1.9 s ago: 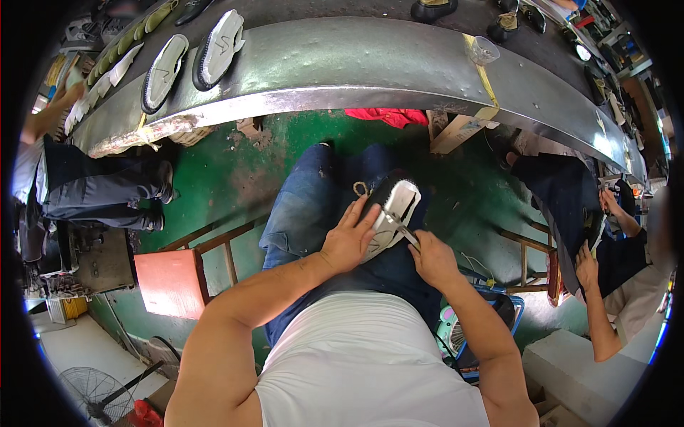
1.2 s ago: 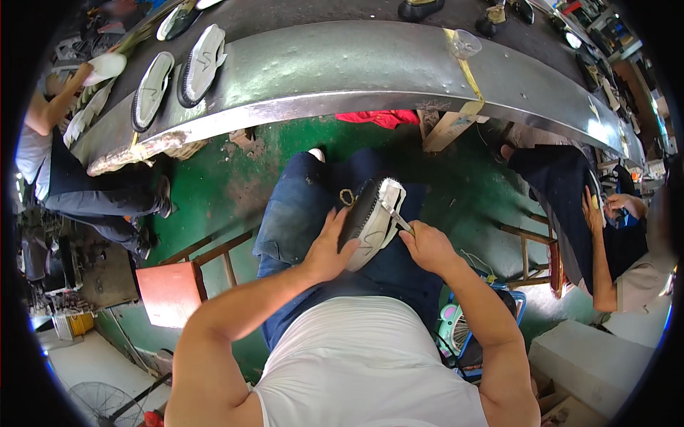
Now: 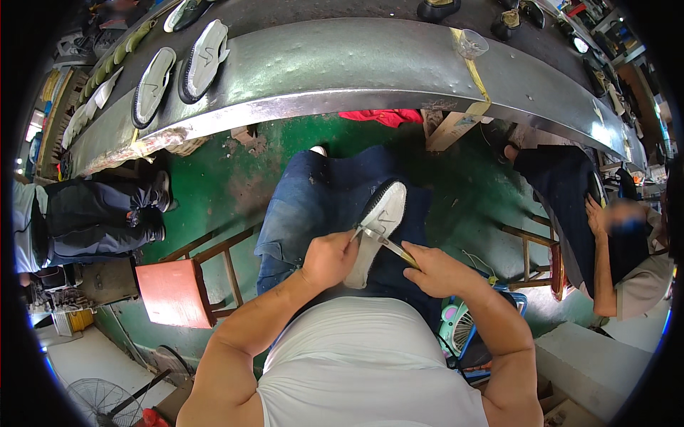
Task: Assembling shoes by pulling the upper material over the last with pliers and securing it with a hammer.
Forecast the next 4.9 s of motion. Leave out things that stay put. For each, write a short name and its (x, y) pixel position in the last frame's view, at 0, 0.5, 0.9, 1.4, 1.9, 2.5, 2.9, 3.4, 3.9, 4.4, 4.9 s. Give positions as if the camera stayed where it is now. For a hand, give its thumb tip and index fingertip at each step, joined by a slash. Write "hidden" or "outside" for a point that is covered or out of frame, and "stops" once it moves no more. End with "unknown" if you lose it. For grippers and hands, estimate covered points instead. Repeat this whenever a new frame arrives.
metal lasting pliers: (389, 244) (376, 245) (391, 231) (405, 225) (397, 243) (370, 263) (364, 262) (394, 274) (412, 239) (404, 228) (408, 227)
black loafer on a last: (376, 230) (365, 224) (370, 224) (370, 224) (368, 227) (366, 227) (362, 227) (375, 230) (355, 209) outside outside
black loafer on a last: (203, 61) (203, 61) (203, 61) (203, 61) (203, 61) (203, 61) (203, 61) (203, 61) (203, 61) (203, 61) (192, 82)
left hand: (356, 240)/(359, 232) (351, 222)/(353, 209) (364, 224)/(352, 201) (365, 228)/(375, 203) (370, 225)/(366, 210) (371, 228)/(367, 217) (365, 226)/(364, 215) (364, 256)/(352, 221) (338, 230)/(335, 200) outside (208, 31)/(204, 43)
right hand: (405, 265)/(404, 239) (375, 264)/(381, 256) (393, 251)/(397, 249) (404, 241)/(399, 253) (404, 261)/(410, 265) (392, 278)/(400, 270) (380, 276)/(387, 268) (407, 293)/(415, 286) (410, 249)/(410, 257) (406, 238)/(402, 250) (410, 234)/(404, 246)

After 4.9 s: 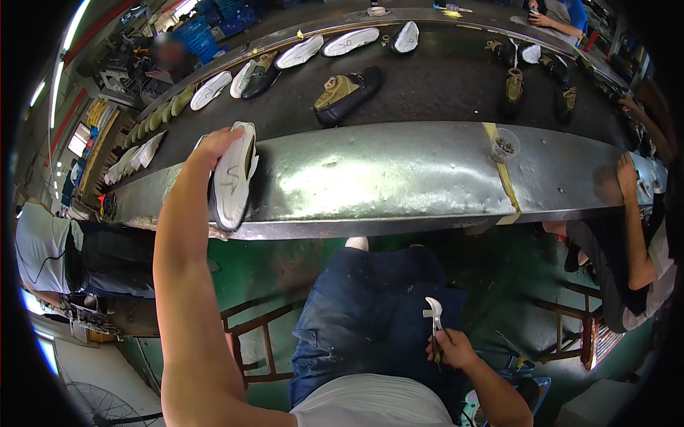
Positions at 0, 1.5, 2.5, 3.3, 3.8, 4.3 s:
metal lasting pliers: (436, 325) (406, 344) (400, 329) (433, 307) (446, 297) (438, 313)
black loafer on a last: (233, 176) (387, 329) (381, 328) (391, 333) (406, 326) (399, 326)
left hand: (244, 128)/(243, 135) (384, 306)/(387, 282) (378, 306)/(377, 284) (397, 321)/(403, 300) (368, 273)/(376, 277) (382, 318)/(392, 324)
right hand: (438, 332)/(431, 341) (407, 352)/(399, 350) (409, 354)/(413, 346) (407, 341)/(421, 318) (426, 330)/(425, 309) (423, 342)/(437, 330)

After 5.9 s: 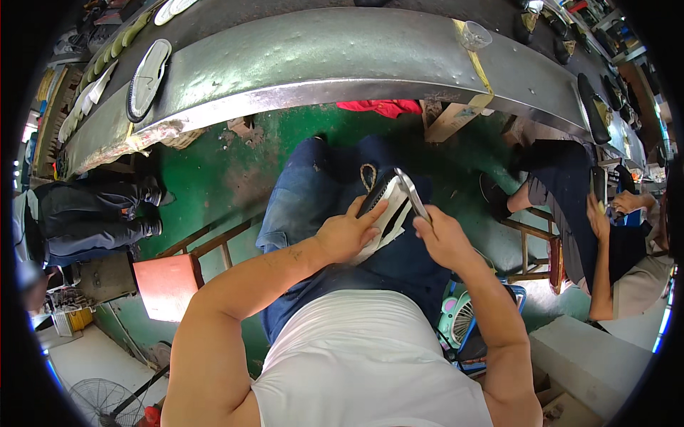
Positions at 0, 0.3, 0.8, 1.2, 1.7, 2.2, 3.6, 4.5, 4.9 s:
metal lasting pliers: (413, 199) (398, 207) (428, 227) (423, 222) (400, 225) (406, 221) (399, 190) (391, 248) (394, 257)
black loafer on a last: (382, 217) (376, 216) (373, 198) (368, 219) (369, 215) (381, 217) (372, 220) (371, 222) (377, 219)
left hand: (376, 232)/(386, 203) (357, 229)/(345, 207) (342, 222)/(341, 164) (381, 202)/(366, 167) (357, 198)/(357, 194) (378, 210)/(364, 217) (387, 203)/(370, 193) (384, 207)/(366, 198) (386, 221)/(372, 190)
right hand: (414, 227)/(420, 229) (401, 223)/(412, 226) (415, 254)/(416, 242) (417, 247)/(415, 241) (405, 251)/(406, 246) (413, 240)/(412, 243) (408, 210)/(414, 221) (404, 269)/(409, 262) (411, 272)/(418, 269)

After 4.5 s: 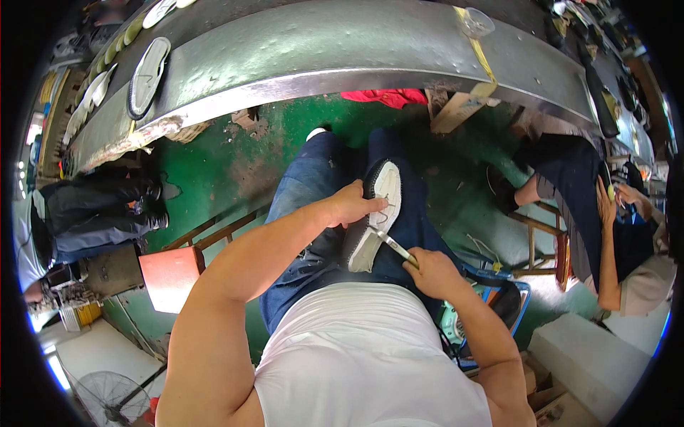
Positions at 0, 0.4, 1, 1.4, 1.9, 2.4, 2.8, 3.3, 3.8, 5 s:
metal lasting pliers: (392, 243) (395, 252) (412, 222) (402, 200) (433, 208) (424, 142) (414, 189) (418, 168) (418, 170) (420, 189)
black loafer on a last: (373, 216) (380, 212) (379, 213) (378, 211) (361, 195) (377, 200) (365, 28) outside outside outside
black loafer on a last: (147, 77) (147, 77) (147, 77) (147, 77) (147, 77) (147, 77) (147, 77) (147, 77) (147, 77) (121, 99)
white-bottomed shoe on a last: hidden hidden hidden hidden outside outside outside outside outside (178, 70)
left hand: (385, 201)/(368, 191) (386, 215)/(373, 183) (373, 236)/(353, 194) (376, 238)/(351, 195) (335, 191)/(364, 183) (340, 176)/(377, 184) outside/(371, 18) outside outside (121, 120)/(123, 117)
right hand: (405, 265)/(410, 258) (411, 268)/(419, 265) (419, 243)/(425, 252) (406, 214)/(410, 227) (430, 218)/(419, 226) (400, 170)/(405, 169) (403, 206)/(402, 209) (410, 182)/(405, 183) (411, 166)/(405, 166) (411, 200)/(406, 202)

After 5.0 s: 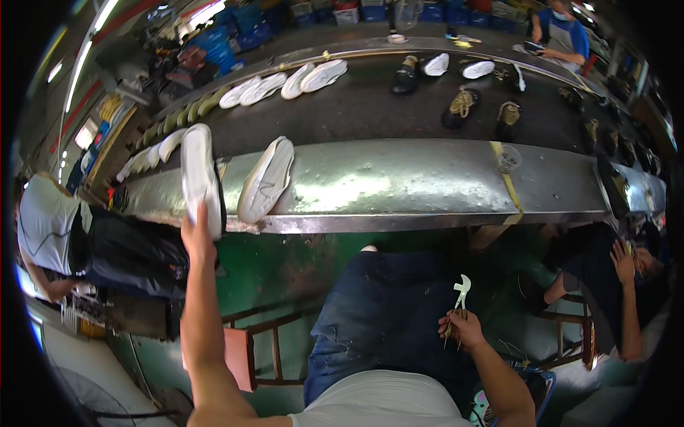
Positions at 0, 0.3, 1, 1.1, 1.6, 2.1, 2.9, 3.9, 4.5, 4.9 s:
metal lasting pliers: (460, 303) (458, 305) (441, 328) (430, 329) (417, 315) (418, 330) (429, 316) (451, 311) (437, 341) (422, 349)
black loafer on a last: (201, 181) (342, 301) (402, 320) (400, 322) (391, 324) (392, 323) (409, 347) (417, 323) (427, 325) (420, 322)
left hand: (202, 203)/(200, 199) (339, 333)/(329, 293) (419, 293)/(416, 268) (410, 296)/(409, 272) (390, 298)/(391, 278) (393, 300)/(388, 274) (414, 376)/(397, 336) (402, 317)/(408, 316) (411, 349)/(408, 321) (389, 312)/(408, 316)
right hand: (452, 313)/(447, 315) (449, 312)/(445, 316) (437, 354)/(435, 344) (430, 354)/(425, 344) (419, 332)/(422, 327) (428, 352)/(426, 337) (414, 337)/(415, 321) (428, 338)/(438, 325) (457, 355)/(453, 335) (432, 366)/(432, 355)

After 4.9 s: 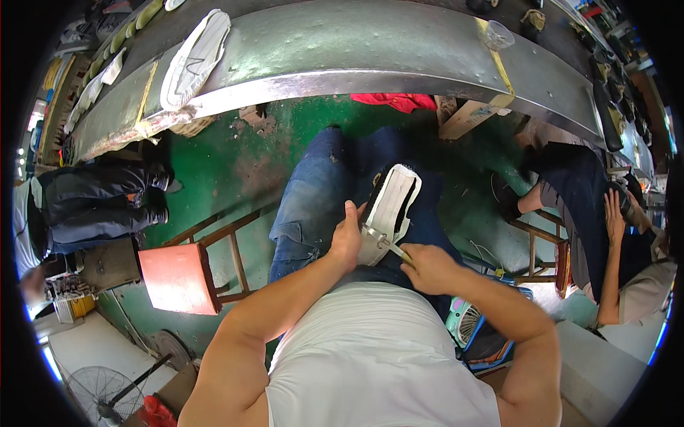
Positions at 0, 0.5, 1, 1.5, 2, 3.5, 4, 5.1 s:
metal lasting pliers: (391, 247) (408, 215) (425, 192) (398, 230) (441, 229) (399, 210) (414, 224) (400, 235)
black loafer on a last: (387, 213) (393, 212) (395, 208) (393, 210) (387, 187) (381, 211) stops
left hand: (349, 201)/(373, 206) (371, 211)/(370, 193) (386, 226)/(393, 194) (376, 237)/(360, 205) (387, 193)/(373, 133) (370, 184)/(380, 182) (395, 188)/(388, 176) (405, 197)/(374, 179)
right hand: (403, 269)/(403, 254) (421, 240)/(425, 221) (425, 223)/(430, 221) (406, 243)/(410, 237) (429, 254)/(428, 246) (409, 232)/(418, 232) (420, 238)/(406, 241) (421, 252)/(424, 236)

